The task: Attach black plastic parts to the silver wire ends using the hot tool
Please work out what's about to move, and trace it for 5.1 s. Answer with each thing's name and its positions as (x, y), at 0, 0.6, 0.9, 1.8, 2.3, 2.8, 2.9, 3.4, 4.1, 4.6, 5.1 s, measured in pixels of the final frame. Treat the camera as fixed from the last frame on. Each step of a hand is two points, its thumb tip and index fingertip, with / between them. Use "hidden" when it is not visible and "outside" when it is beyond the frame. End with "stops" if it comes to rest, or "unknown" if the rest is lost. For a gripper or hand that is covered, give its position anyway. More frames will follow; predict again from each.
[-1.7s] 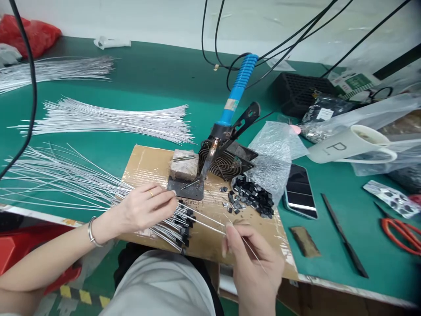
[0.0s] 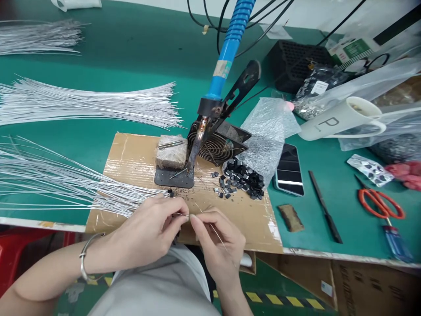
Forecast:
pair of silver-white wires: (172, 217) (169, 209) (170, 209) (167, 200) stops
thin solder wire: (213, 228) (215, 227) (216, 225) (214, 214) (214, 213) (216, 212) (216, 212) (214, 212) stops
left hand: (183, 216)/(184, 226) (186, 209)/(183, 221) (187, 208)/(184, 218) (182, 197)/(180, 206) (181, 200)/(178, 209) (181, 202)/(180, 213) (181, 202)/(180, 212) (180, 201)/(179, 210) (181, 200)/(181, 210) (180, 196)/(179, 205) (180, 200)/(181, 206)
right hand: (194, 216)/(191, 229) (192, 211)/(190, 221) (193, 209)/(190, 220) (189, 200)/(184, 199) (190, 200)/(185, 202) (192, 202)/(189, 208) (192, 201)/(188, 207) (192, 200)/(187, 205) (192, 199)/(189, 203) (192, 199)/(186, 198) (190, 202)/(187, 205)

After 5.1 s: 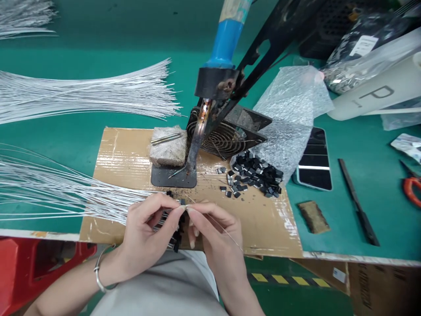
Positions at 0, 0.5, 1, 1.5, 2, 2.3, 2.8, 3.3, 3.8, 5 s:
pair of silver-white wires: (164, 210) (166, 215) (167, 212) (166, 208) (165, 206) (164, 205) (164, 203) (166, 204) (166, 203) (162, 187)
thin solder wire: (218, 224) (218, 218) (220, 222) (227, 228) (256, 226) (258, 228) (252, 220) (227, 216) (226, 217) (225, 222)
small black plastic part: hidden (223, 189) (223, 189) (223, 189) (224, 189) (225, 191) (214, 203) (190, 205) (189, 204) (186, 185)
left hand: (178, 207)/(180, 215) (178, 212)/(182, 223) (179, 208)/(181, 218) (178, 204)/(179, 213) (178, 204)/(181, 209) (177, 203)/(180, 209) (177, 201)/(177, 207) (181, 203)/(182, 210) (180, 204)/(182, 211) (177, 185)/(179, 193)
right hand: (190, 211)/(187, 213) (190, 212)/(191, 220) (195, 212)/(191, 216) (204, 206)/(195, 205) (224, 188)/(224, 189) (227, 190)/(228, 191) (214, 199)/(217, 200) (192, 199)/(192, 202) (191, 200)/(192, 203) (208, 199)/(208, 209)

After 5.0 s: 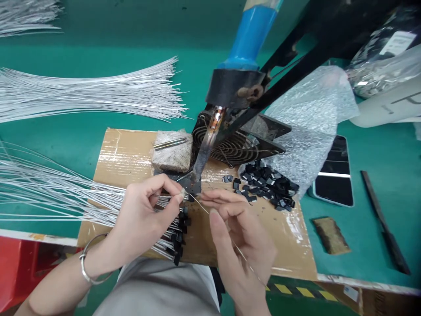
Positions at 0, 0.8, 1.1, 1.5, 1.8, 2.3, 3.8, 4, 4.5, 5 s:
pair of silver-white wires: (163, 197) (165, 191) (165, 190) (166, 186) (166, 186) (166, 186) (166, 188) stops
thin solder wire: (232, 241) (229, 236) (229, 235) (232, 233) (233, 234) (234, 235) (231, 236) stops
small black plastic part: (189, 197) (192, 189) (191, 187) (192, 185) (193, 186) stops
left hand: (180, 195)/(181, 204) (182, 189)/(183, 197) (182, 188)/(183, 195) (184, 186)/(184, 191) (183, 187)/(184, 192) (183, 185)/(186, 191) (181, 186)/(183, 193) stops
right hand: (213, 212)/(213, 224) (206, 208)/(211, 221) (207, 205)/(210, 219) (210, 204)/(212, 218) (211, 204)/(213, 218) (212, 205)/(213, 220) (207, 204)/(211, 220) stops

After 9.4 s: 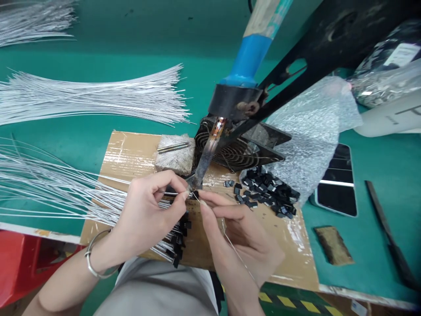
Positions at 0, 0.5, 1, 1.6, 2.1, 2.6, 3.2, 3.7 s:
small black plastic part: (195, 194) (194, 193) (193, 192) (195, 192) (195, 191) (193, 192) (193, 195) (189, 203)
left hand: (182, 194)/(186, 201) (182, 193)/(186, 200) (183, 191)/(184, 196) (184, 190)/(183, 196) (184, 190)/(184, 195) (184, 191)/(184, 195) (184, 193)/(184, 199) (177, 200)/(178, 207)
right hand: (201, 207)/(205, 216) (201, 206)/(204, 217) (203, 203)/(204, 215) (203, 201)/(205, 215) (202, 203)/(205, 215) (200, 205)/(203, 215) (202, 206)/(204, 218) (204, 212)/(206, 227)

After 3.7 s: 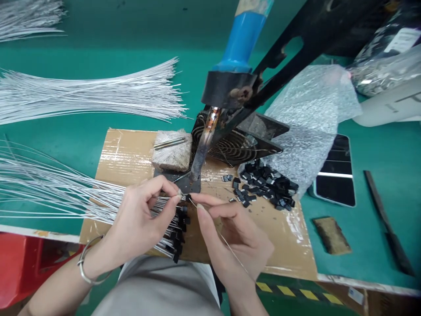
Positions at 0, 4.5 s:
left hand: (175, 196)/(175, 204) (109, 90)/(109, 93)
right hand: (201, 207)/(204, 222) (322, 209)/(325, 210)

